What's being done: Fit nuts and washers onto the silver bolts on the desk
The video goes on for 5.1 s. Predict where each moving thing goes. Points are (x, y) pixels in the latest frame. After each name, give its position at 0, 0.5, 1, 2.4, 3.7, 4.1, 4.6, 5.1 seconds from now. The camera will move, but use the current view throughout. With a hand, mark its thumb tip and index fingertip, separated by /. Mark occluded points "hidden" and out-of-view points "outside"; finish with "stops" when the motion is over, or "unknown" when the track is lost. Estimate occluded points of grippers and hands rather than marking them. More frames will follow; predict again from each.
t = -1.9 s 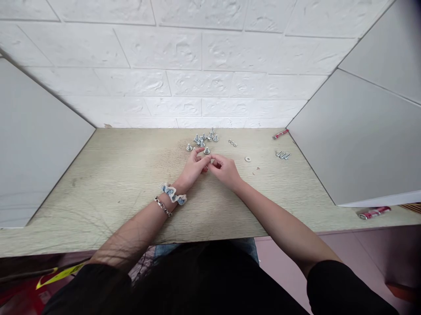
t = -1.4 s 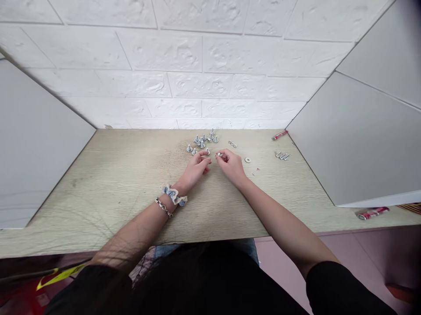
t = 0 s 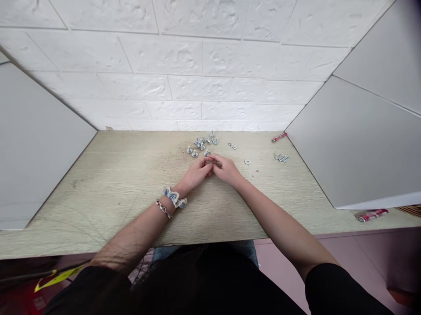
left hand: (212, 165)/(216, 163) (212, 166)/(215, 164) (212, 166)/(216, 166) (213, 167)/(216, 167) (214, 168)/(215, 167) (215, 167)/(215, 171) (213, 166)/(213, 169) (215, 170)/(216, 172)

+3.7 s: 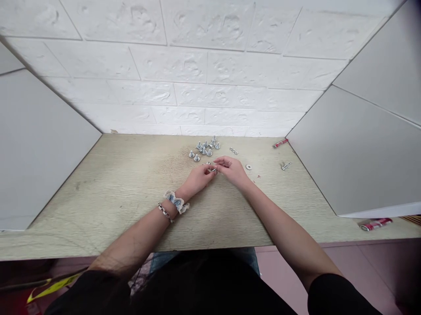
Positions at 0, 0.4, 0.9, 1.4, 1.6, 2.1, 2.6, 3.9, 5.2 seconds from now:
flat silver washer: (249, 166) hidden hidden hidden hidden hidden (238, 168) (218, 170) hidden
right hand: (214, 167)/(213, 163) (229, 164)/(232, 160) (238, 168)/(238, 164) (243, 170)/(238, 165) (244, 169)/(238, 165) (242, 167)/(236, 165) (245, 162)/(236, 161) (219, 165)/(214, 167) (213, 173)/(210, 176)

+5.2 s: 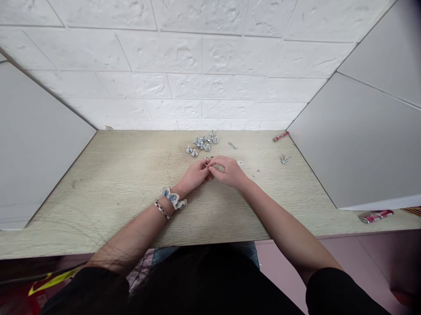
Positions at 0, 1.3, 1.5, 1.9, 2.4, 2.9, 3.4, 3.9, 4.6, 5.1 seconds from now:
right hand: (211, 168)/(208, 171) (211, 171)/(208, 176) (213, 172)/(210, 177) (213, 172)/(211, 177) (212, 170)/(206, 169) (214, 165)/(211, 162) (215, 167)/(211, 169) (215, 168)/(212, 172) (228, 161)/(226, 160) (241, 168)/(239, 166)

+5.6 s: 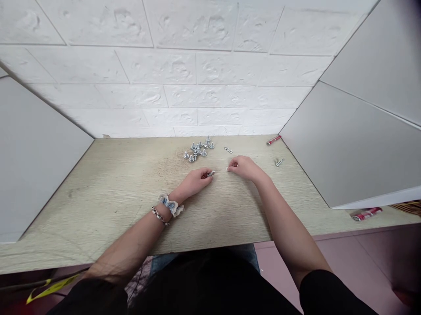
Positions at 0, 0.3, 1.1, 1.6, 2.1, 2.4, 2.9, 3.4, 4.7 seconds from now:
flat silver washer: (229, 168) (227, 170) (222, 168) (217, 172) (219, 172) (215, 171) (214, 173) (213, 172) hidden
right hand: (230, 169)/(230, 170) (226, 171)/(227, 172) (224, 170)/(224, 172) (220, 173)/(219, 174) (220, 174)/(220, 172) (219, 172)/(215, 172) (217, 170)/(211, 173) (212, 167)/(208, 166) (216, 164)/(211, 165)

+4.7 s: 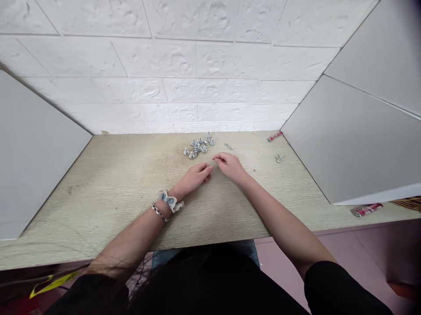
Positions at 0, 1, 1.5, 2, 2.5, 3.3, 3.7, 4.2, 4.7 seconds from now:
small silver nut: hidden hidden hidden (228, 154) (225, 158) (220, 164) (218, 165) (218, 165) hidden
left hand: (213, 167)/(211, 175) (213, 169)/(218, 168) (213, 169)/(216, 172) (214, 169)/(214, 175) (214, 168)/(216, 169) (214, 169)/(215, 176) (214, 169)/(215, 176) (216, 172)/(216, 179) (217, 172)/(218, 179)
right hand: (216, 160)/(211, 161) (214, 163)/(215, 156) (220, 160)/(224, 152) (226, 156)/(227, 151) (222, 160)/(223, 160) (221, 163)/(218, 165) (220, 164)/(215, 166) (218, 167)/(215, 168) (215, 168)/(214, 167)

